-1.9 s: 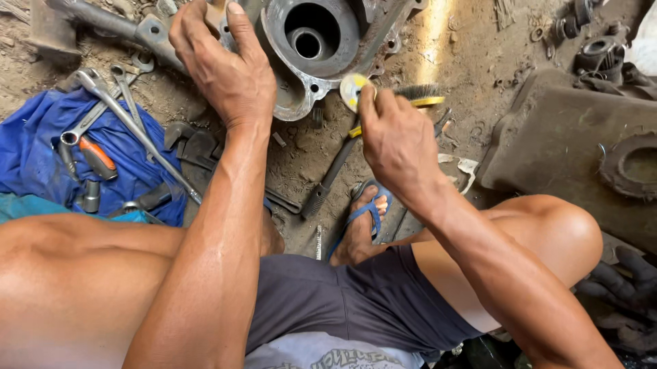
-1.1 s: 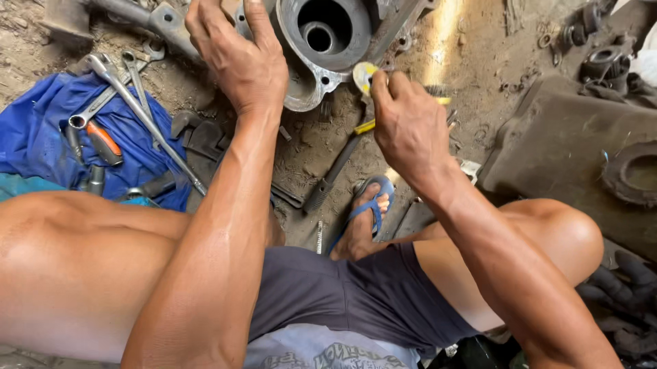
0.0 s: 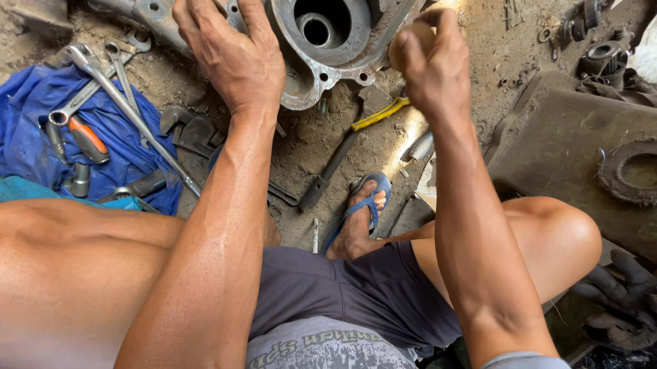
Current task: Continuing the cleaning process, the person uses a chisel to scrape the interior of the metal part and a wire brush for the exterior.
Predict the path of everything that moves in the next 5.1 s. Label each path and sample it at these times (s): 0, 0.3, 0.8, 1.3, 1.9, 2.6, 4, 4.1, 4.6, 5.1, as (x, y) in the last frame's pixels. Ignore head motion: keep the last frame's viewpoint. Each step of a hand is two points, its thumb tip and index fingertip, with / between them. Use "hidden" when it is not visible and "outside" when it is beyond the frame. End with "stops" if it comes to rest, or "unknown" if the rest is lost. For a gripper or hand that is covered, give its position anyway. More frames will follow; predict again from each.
small yellow abrasive disc: (411, 47) (406, 50) (403, 46) (405, 39) (404, 42) (392, 52) (392, 48) (398, 40) (400, 35) (401, 42)
right hand: (403, 35)/(418, 34) (410, 33)/(410, 29) (409, 27)/(401, 31) (414, 21)/(409, 24) (413, 23)/(406, 24) (401, 31)/(398, 31) (399, 33)/(395, 29) (407, 28)/(406, 13) (410, 28)/(404, 23) (409, 29)/(402, 27)

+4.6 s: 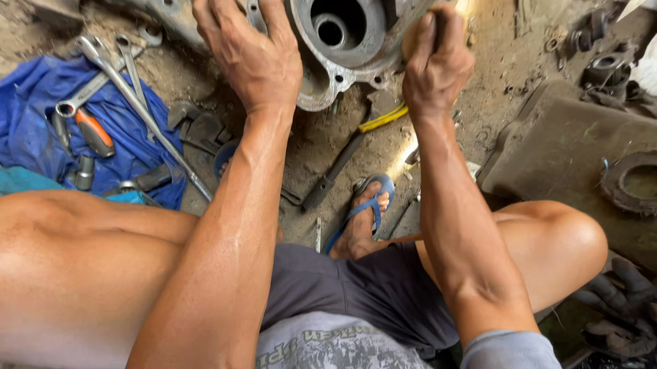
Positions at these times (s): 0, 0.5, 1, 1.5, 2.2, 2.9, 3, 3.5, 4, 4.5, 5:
small yellow abrasive disc: (420, 39) (421, 46) (407, 59) (415, 58) (416, 51) (411, 55) (402, 67) (401, 65) (397, 58) (398, 54) (383, 67)
right hand: (431, 33)/(424, 27) (429, 33)/(422, 31) (422, 40)/(414, 41) (429, 42)/(421, 41) (429, 35)/(421, 40) (429, 38)/(421, 40) (418, 51)/(409, 53) (419, 50)/(410, 53) (414, 46)/(406, 50) (406, 43)/(395, 55) (386, 55)/(386, 57)

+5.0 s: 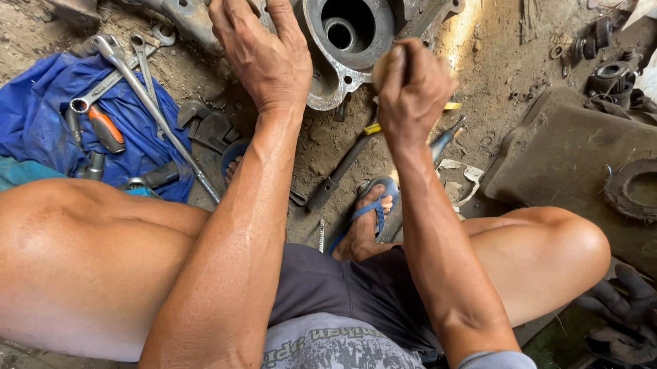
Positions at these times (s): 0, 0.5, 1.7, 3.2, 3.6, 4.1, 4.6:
small yellow abrasive disc: (390, 71) (386, 72) (363, 71) (334, 88) (351, 83) (353, 70) (518, 2)
left hand: outside outside/(256, 1) outside outside (260, 1)/outside outside outside
right hand: (393, 60)/(392, 61) (396, 57)/(394, 64) (365, 65)/(360, 71) (342, 78)/(345, 75) (355, 72)/(357, 75) (354, 59)/(353, 64) outside

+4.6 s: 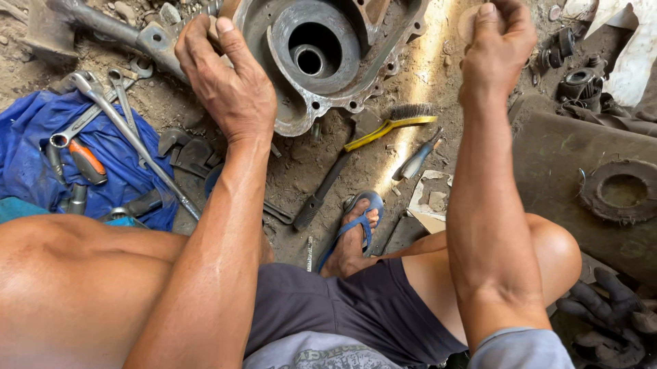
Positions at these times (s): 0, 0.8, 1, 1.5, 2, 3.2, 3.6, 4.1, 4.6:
small yellow abrasive disc: (476, 23) (427, 17) (428, 15) (417, 22) (412, 38) (421, 33) (417, 35) (432, 28) (447, 20)
left hand: (223, 30)/(210, 22) (230, 30)/(221, 24) (231, 29)/(222, 24) (230, 28)/(221, 24) (230, 31)/(222, 27) (229, 30)/(217, 26) stops
right hand: (485, 11)/(483, 6) outside outside/(435, 12) (427, 9)/(424, 19) (425, 22)/(422, 21) (431, 15)/(424, 18) (428, 18)/(423, 22) (479, 13)/(475, 21) (450, 13)/(443, 32)

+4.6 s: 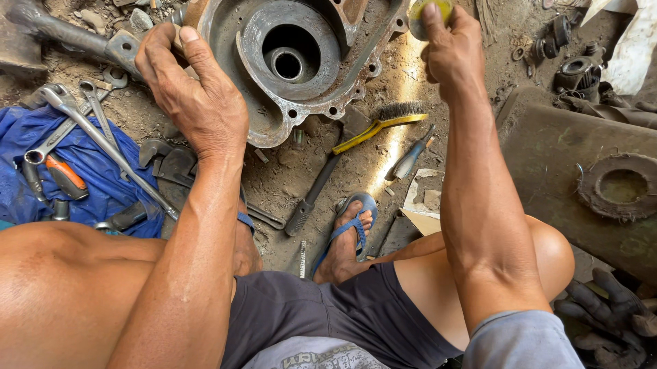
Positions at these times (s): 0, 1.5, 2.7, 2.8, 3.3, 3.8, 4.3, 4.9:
small yellow abrasive disc: (429, 16) (402, 42) (403, 25) (405, 29) (395, 36) (384, 54) (375, 71) (383, 60)
right hand: (432, 9)/(426, 29) (405, 19)/(411, 19) (401, 18)/(404, 15) (404, 12)/outside (389, 28)/(395, 24) (378, 46)/(384, 42) (371, 61)/(378, 53) (376, 54)/(383, 47)

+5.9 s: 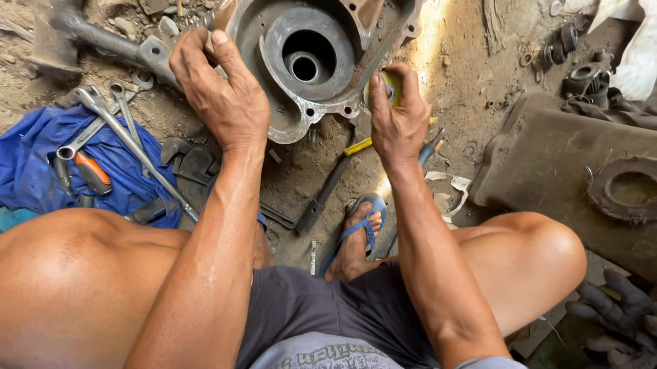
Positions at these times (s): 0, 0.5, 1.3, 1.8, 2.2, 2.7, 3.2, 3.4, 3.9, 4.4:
right hand: (383, 73)/(390, 67) (385, 74)/(394, 66) (385, 76)/(392, 70) (382, 74)/(389, 69) (379, 81)/(386, 75) (383, 79)/(391, 76) (384, 72)/(391, 69) (383, 70)/(388, 69) (377, 80)/(383, 76) (374, 81)/(380, 80)

